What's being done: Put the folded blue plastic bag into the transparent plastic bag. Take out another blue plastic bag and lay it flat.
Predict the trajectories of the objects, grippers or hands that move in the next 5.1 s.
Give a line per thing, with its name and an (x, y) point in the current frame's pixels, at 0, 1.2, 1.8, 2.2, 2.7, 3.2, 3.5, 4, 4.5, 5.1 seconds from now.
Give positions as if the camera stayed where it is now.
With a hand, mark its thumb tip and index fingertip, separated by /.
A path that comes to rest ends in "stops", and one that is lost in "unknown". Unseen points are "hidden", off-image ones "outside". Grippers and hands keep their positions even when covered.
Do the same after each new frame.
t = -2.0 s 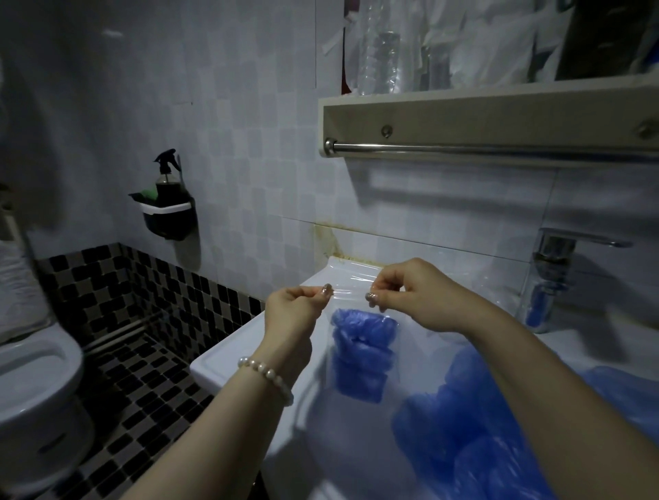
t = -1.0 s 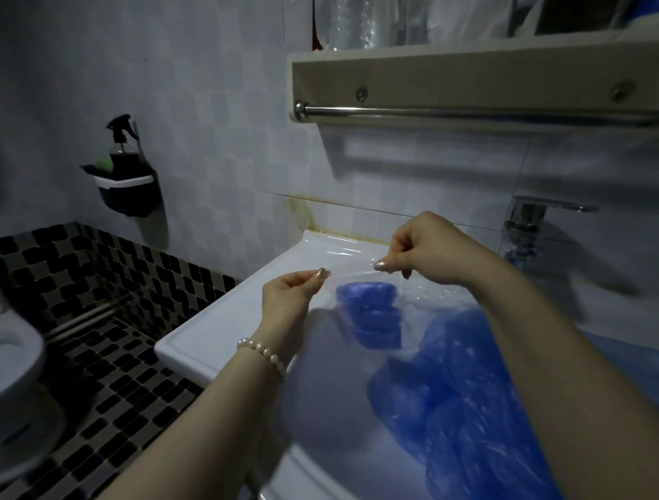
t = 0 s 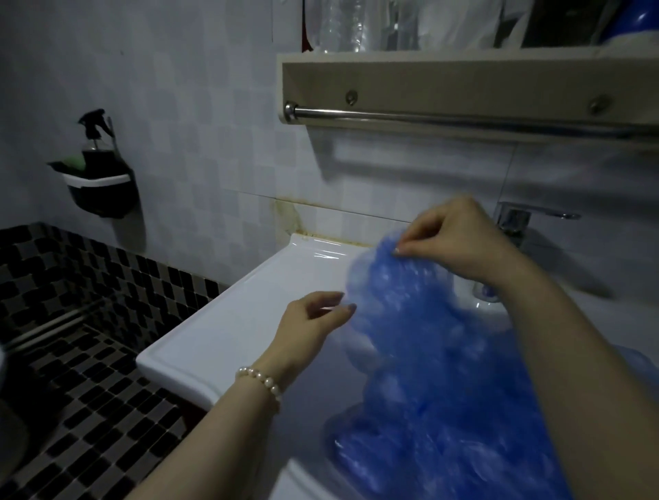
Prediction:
blue plastic bag with elastic rim: (407, 309) (324, 315) (270, 287) (307, 289) (259, 30) (248, 260) (256, 244) (255, 290) (209, 88) (242, 296)
left hand: (355, 304)/(348, 291) (283, 239)/(289, 247) (206, 247)/(214, 249) (236, 306)/(236, 302) (143, 89)/(162, 80) (169, 238)/(185, 239) (205, 240)/(209, 246) (199, 248)/(195, 240) (132, 152)/(148, 160) (193, 362)/(212, 352)
right hand: (391, 252)/(392, 247) (346, 236)/(321, 256) (314, 292)/(329, 302) (348, 248)/(363, 270) (357, 129)/(358, 99) (329, 220)/(341, 241) (325, 238)/(320, 233) (326, 251)/(318, 247) (347, 139)/(350, 139) (307, 317)/(303, 323)

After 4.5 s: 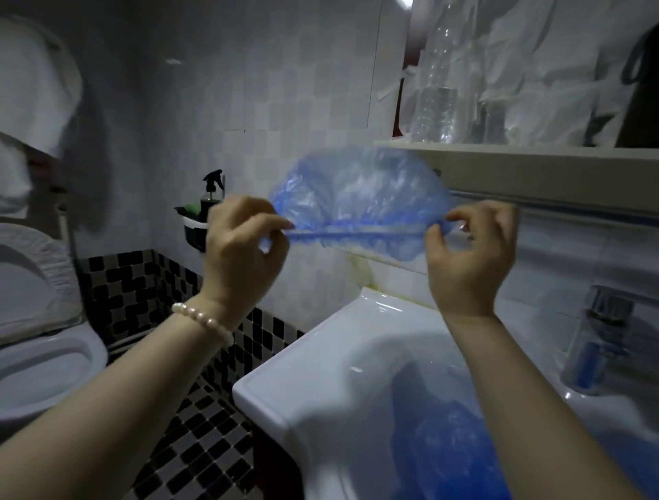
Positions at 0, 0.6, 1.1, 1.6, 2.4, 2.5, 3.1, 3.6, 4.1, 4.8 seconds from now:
blue plastic bag with elastic rim: (362, 201) (330, 347) (332, 351) (331, 343) (330, 358) (335, 364) (329, 356) (328, 355) (330, 363) (328, 369)
left hand: (274, 224)/(283, 230) (279, 400)/(294, 393) (286, 390)/(286, 395) (297, 391)/(307, 368) (326, 382)/(308, 381) (333, 392)/(312, 384) (322, 401)/(314, 401) (332, 381)/(316, 386) (322, 365)/(330, 350) (338, 392)/(337, 348)
right hand: (442, 223)/(445, 223) (379, 375)/(375, 380) (375, 395)/(383, 403) (356, 361)/(352, 352) (367, 332)/(360, 330) (352, 323)/(348, 315) (357, 384)/(353, 371) (366, 383)/(372, 392) (332, 323)/(323, 315) (334, 347)/(343, 321)

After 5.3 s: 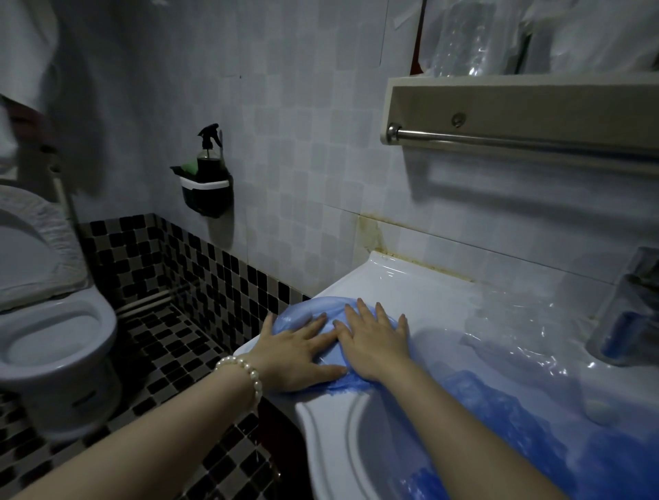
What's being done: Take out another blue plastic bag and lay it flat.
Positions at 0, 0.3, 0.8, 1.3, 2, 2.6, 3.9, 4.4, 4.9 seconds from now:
blue plastic bag with elastic rim: (332, 342) (326, 345) (336, 347) (329, 351) (325, 368) (292, 352) (326, 332) (332, 333) (333, 341)
left hand: (343, 366)/(341, 319) (333, 325)/(333, 326) (348, 332)/(335, 294) (343, 376)/(318, 306) (266, 386)/(294, 377) (329, 341)/(325, 348) (292, 329)/(283, 342) (290, 299)/(283, 324) (296, 299)/(294, 302)
right hand: (340, 320)/(347, 299) (329, 323)/(346, 300) (340, 330)/(343, 299) (324, 340)/(334, 304) (346, 398)/(338, 383) (340, 397)/(340, 402) (366, 324)/(365, 339) (381, 295)/(387, 317) (388, 314)/(387, 310)

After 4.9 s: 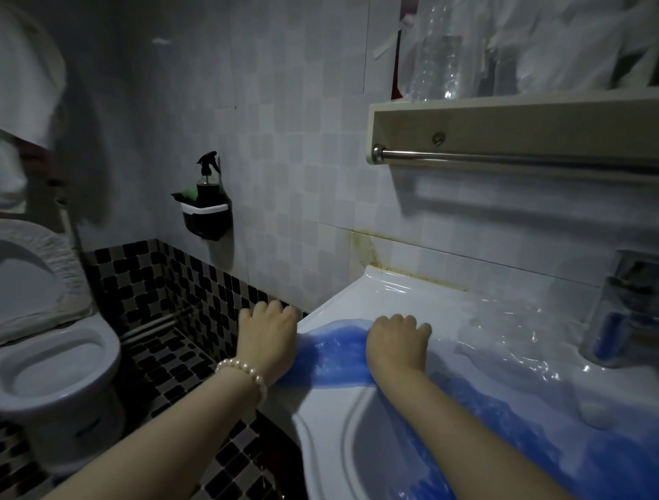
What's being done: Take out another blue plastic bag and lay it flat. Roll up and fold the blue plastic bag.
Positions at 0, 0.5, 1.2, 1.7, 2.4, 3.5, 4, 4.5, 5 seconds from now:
blue plastic bag with elastic rim: (329, 356) (333, 334) (316, 355) (319, 358) (319, 361) (327, 397) (329, 395) (332, 382) (331, 359)
left hand: (292, 316)/(290, 319) (344, 310)/(333, 314) (324, 373)/(315, 382) (311, 351)/(291, 372) (303, 359)/(328, 338) (309, 351)/(312, 357) (335, 389)/(343, 343) (344, 384)/(332, 331) (338, 362)/(337, 322)
right hand: (382, 327)/(382, 323) (381, 310)/(374, 297) (366, 377)/(360, 363) (360, 343)/(372, 358) (363, 357)/(349, 349) (357, 355)/(348, 352) (348, 343)/(337, 340) (341, 348)/(323, 324) (326, 449)/(311, 382)

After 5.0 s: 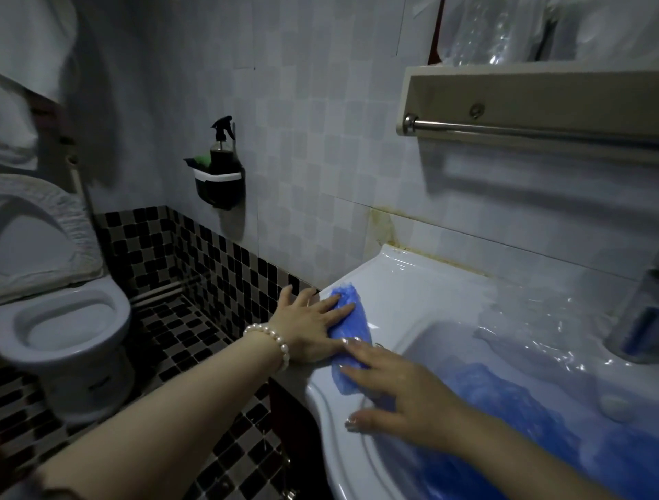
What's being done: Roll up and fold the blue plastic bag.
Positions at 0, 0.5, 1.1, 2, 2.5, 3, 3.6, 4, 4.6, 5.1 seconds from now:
left hand: (355, 338)/(355, 299) (359, 341)/(354, 298) (348, 317)/(348, 300) (339, 378)/(352, 305) (339, 375)/(352, 305) (348, 373)/(352, 306) (351, 359)/(354, 306) (353, 359)/(354, 303) (350, 350)/(354, 303) (353, 357)/(355, 305)
right hand: (348, 424)/(330, 357) (349, 397)/(347, 377) (345, 367)/(358, 396) (357, 379)/(341, 376) (347, 349)/(347, 374) (352, 364)/(362, 366) (360, 348)/(365, 371) (355, 361)/(358, 350) (360, 341)/(371, 357) (353, 361)/(362, 360)

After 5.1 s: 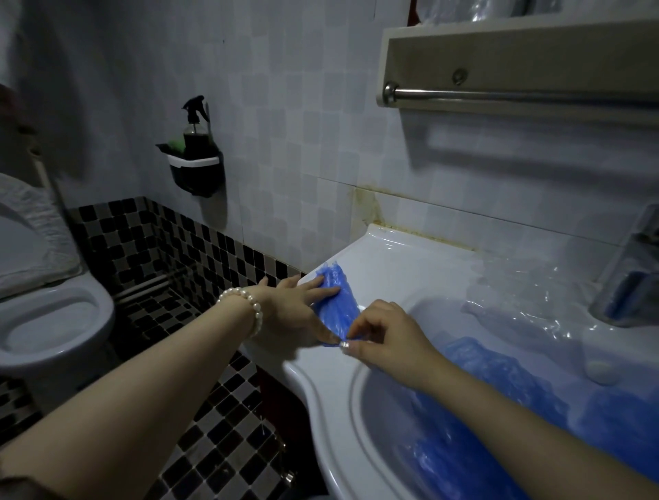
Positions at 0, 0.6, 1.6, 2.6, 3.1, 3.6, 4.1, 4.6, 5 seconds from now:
blue plastic bag with elastic rim: (336, 304) (336, 302) (336, 299) (337, 296) stops
left hand: (340, 338)/(341, 285) (345, 327)/(341, 285) (339, 322)/(342, 284) (338, 321)/(343, 286) (334, 314)/(342, 285) (334, 308)/(342, 287) (337, 293)/(345, 287) (333, 303)/(336, 262) (339, 306)/(332, 303)
right hand: (340, 342)/(349, 341) (356, 315)/(353, 313) (348, 314)/(350, 319) (351, 318)/(352, 318) (340, 305)/(350, 304) (355, 295)/(353, 298) (345, 300)/(348, 304) (343, 301)/(352, 311) (344, 304)/(354, 314)

